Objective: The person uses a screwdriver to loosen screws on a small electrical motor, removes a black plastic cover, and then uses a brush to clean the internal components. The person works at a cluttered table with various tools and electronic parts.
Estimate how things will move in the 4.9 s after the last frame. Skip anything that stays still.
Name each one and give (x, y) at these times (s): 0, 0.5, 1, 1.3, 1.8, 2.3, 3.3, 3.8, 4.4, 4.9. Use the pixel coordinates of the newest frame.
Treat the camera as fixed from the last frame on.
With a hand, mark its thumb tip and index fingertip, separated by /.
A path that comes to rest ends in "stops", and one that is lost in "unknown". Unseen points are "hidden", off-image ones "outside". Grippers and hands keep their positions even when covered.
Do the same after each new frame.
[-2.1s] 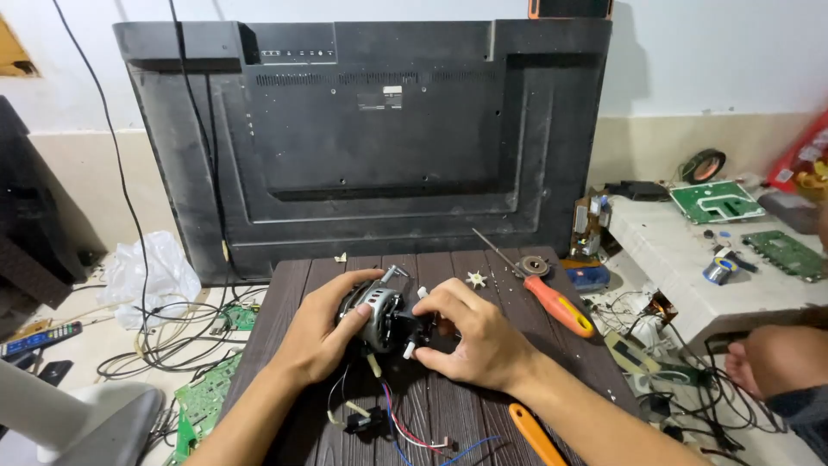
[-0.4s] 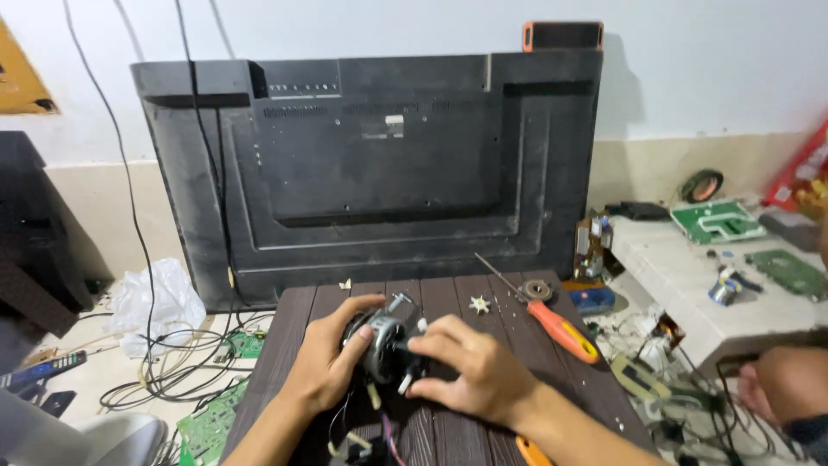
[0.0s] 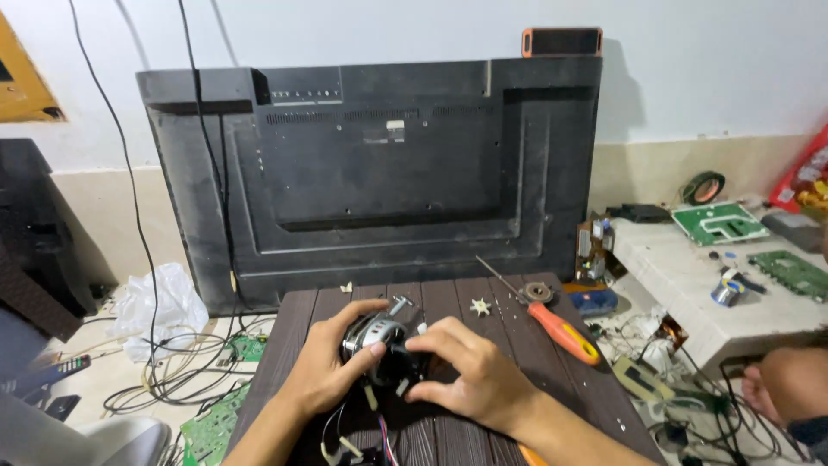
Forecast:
small silver screw: hidden hidden (498, 400) (498, 400) (498, 400) hidden hidden (437, 335) (415, 338) (417, 345)
left hand: (384, 344)/(389, 309) (391, 378)/(395, 308) (394, 382)/(394, 310) (391, 381)/(394, 305) (377, 378)/(388, 310) (380, 380)/(390, 312) (384, 377)/(388, 307) (392, 379)/(391, 312) (399, 378)/(403, 313) (402, 379)/(404, 313)
right hand: (407, 395)/(412, 347) (413, 392)/(415, 344) (493, 374)/(491, 378) (500, 388)/(496, 394) (466, 365)/(475, 369) (494, 404)/(498, 405) (483, 391)/(482, 384) (444, 344)/(435, 333) (426, 351)/(415, 342) (429, 348)/(419, 343)

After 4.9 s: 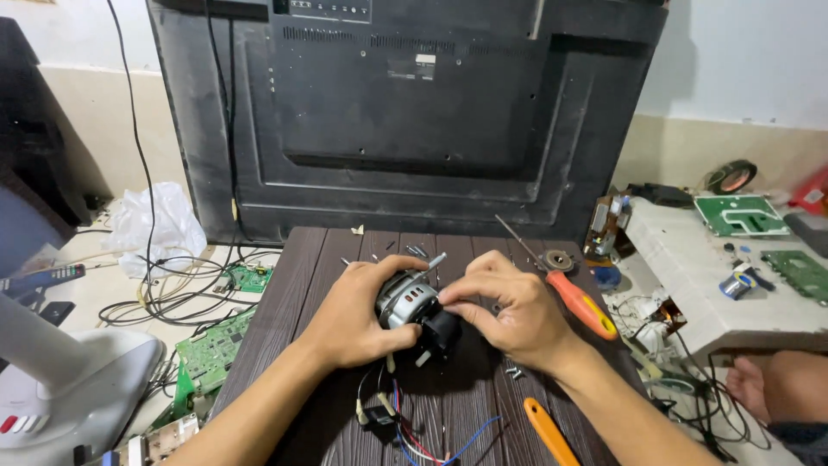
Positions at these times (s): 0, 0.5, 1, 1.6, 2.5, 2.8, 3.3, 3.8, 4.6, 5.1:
green-handled screwdriver: (497, 336) (497, 336) (497, 336) (497, 336) (497, 336) (497, 336) (497, 336) (497, 336) (508, 279) (514, 276)
left hand: (420, 333)/(427, 265) (421, 335)/(430, 267) (421, 334)/(432, 263) (421, 326)/(434, 286) (423, 320)/(433, 285) (424, 321)/(433, 282) (425, 319)/(435, 281) (421, 322)/(437, 289) (419, 307)/(428, 273) (415, 306)/(427, 274)
right hand: (451, 304)/(442, 299) (445, 308)/(443, 306) (443, 308)/(443, 300) (442, 293)/(445, 289) (442, 289)/(445, 292) (444, 293)/(445, 290) (448, 285)/(444, 290) (465, 276)/(465, 284) (503, 286)/(499, 281) (502, 283)/(504, 276)

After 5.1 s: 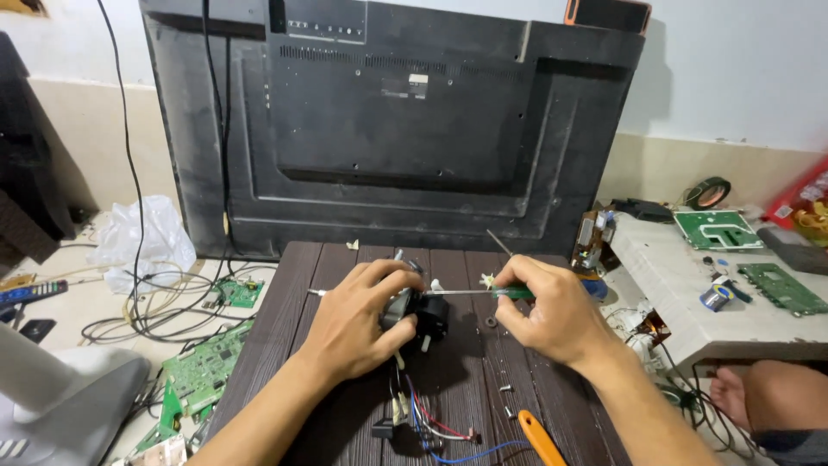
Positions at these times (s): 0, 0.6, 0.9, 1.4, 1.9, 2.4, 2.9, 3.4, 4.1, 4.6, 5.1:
green-handled screwdriver: (508, 293) (507, 294) (505, 295) (505, 296) (505, 293) (500, 281) stops
left hand: (413, 322)/(424, 291) (411, 321)/(420, 291) (411, 320)/(421, 292) (412, 321)/(419, 291) (409, 320)/(419, 289) (417, 311)/(417, 279) (416, 311)/(419, 283) (415, 311)/(417, 282) (415, 314)/(418, 282) (415, 314)/(416, 280) (414, 314)/(410, 277)
right hand: (497, 299)/(498, 293) (502, 303)/(501, 302) (500, 300)/(500, 301) (501, 302)/(499, 301) (497, 295)/(488, 290) (488, 292)/(489, 282) (495, 264)/(517, 294) (493, 273)/(498, 280) (492, 272)/(495, 283) (492, 270)/(502, 284) (494, 269)/(496, 285)

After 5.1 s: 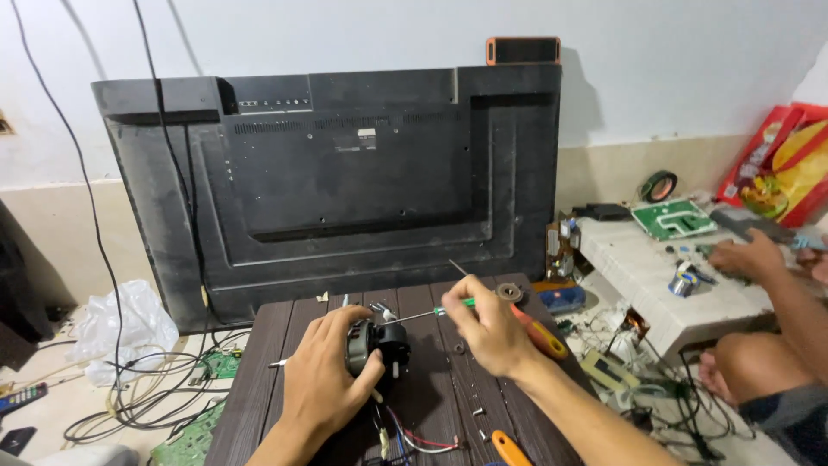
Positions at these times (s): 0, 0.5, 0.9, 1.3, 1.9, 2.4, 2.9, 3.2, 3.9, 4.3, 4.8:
green-handled screwdriver: (453, 307) (452, 304) (453, 312) (453, 313) (454, 316) (448, 312) (449, 308) (449, 313) (429, 329) (429, 339) (419, 336)
left hand: (376, 356)/(369, 320) (376, 356)/(371, 322) (375, 357)/(373, 323) (376, 357)/(376, 325) (377, 358)/(379, 327) (377, 358)/(379, 326) (375, 358)/(375, 324) (373, 362)/(375, 327) (377, 363)/(377, 327) (380, 367)/(380, 324) (378, 377)/(380, 323)
right hand: (445, 299)/(452, 314) (445, 302)/(457, 312) (443, 301)/(465, 325) (443, 302)/(467, 324) (441, 305)/(469, 329) (448, 316)/(454, 312) (443, 307)/(453, 313) (437, 315)/(440, 320) (429, 331)/(434, 331) (427, 337)/(436, 357) (420, 338)/(443, 341)

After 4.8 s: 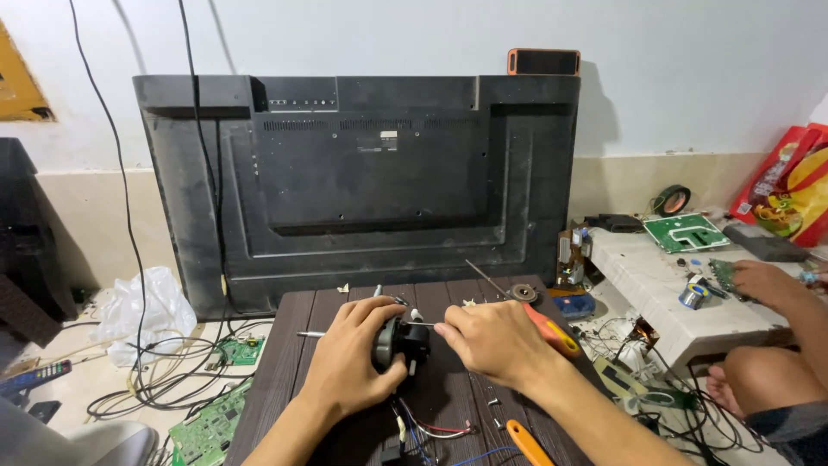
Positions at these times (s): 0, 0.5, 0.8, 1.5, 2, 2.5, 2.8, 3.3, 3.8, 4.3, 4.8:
green-handled screwdriver: (439, 326) (434, 329) (434, 337) (433, 357) (433, 371) (432, 368) (435, 369) (454, 377) (451, 351) (447, 352) (443, 357)
small silver screw: (493, 401) (493, 401) (493, 401) (468, 374) hidden hidden hidden hidden hidden hidden hidden
left hand: (400, 361)/(404, 311) (398, 364)/(405, 313) (399, 367)/(401, 302) (418, 380)/(401, 303) (415, 378)/(407, 305) (412, 377)/(409, 306) (410, 376)/(406, 309) (401, 369)/(404, 312) stops
right hand: (440, 327)/(461, 332) (433, 328)/(476, 346) (504, 363)/(499, 368) (476, 375)/(475, 378) (415, 362)/(421, 363) (411, 360)/(416, 359) (408, 359)/(414, 357) (425, 374)/(432, 367) (461, 352)/(455, 352) (453, 355)/(447, 352) (449, 362)/(445, 358)

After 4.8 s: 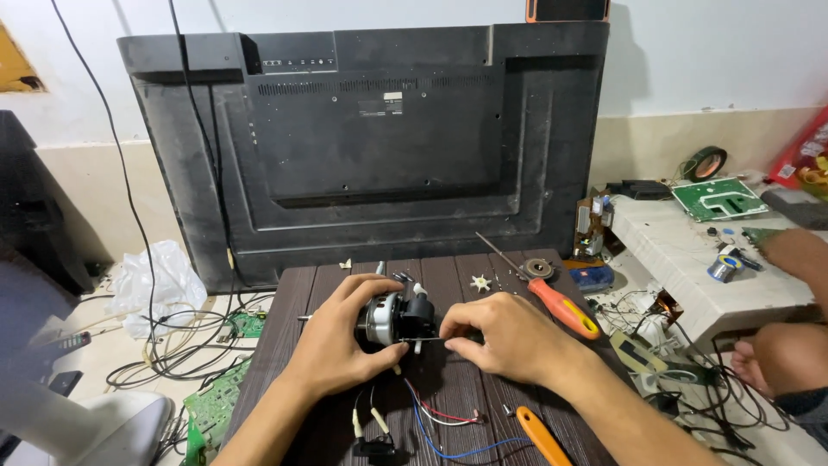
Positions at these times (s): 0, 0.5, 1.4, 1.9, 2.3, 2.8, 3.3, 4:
green-handled screwdriver: (445, 339) (467, 326) (472, 320) (474, 290) (477, 292) stops
left hand: (401, 349)/(402, 289) (407, 348)/(401, 287) (408, 348)/(400, 286) (406, 328)/(387, 281) (404, 338)/(391, 283) (407, 329)/(387, 280) (428, 342)/(389, 278) (410, 339)/(391, 281)
right hand: (451, 344)/(447, 340) (452, 334)/(451, 323) (465, 326)/(456, 326) (460, 295)/(462, 290) (466, 291)/(473, 298) (472, 287)/(491, 304) (471, 289)/(480, 295) (468, 291)/(489, 302)

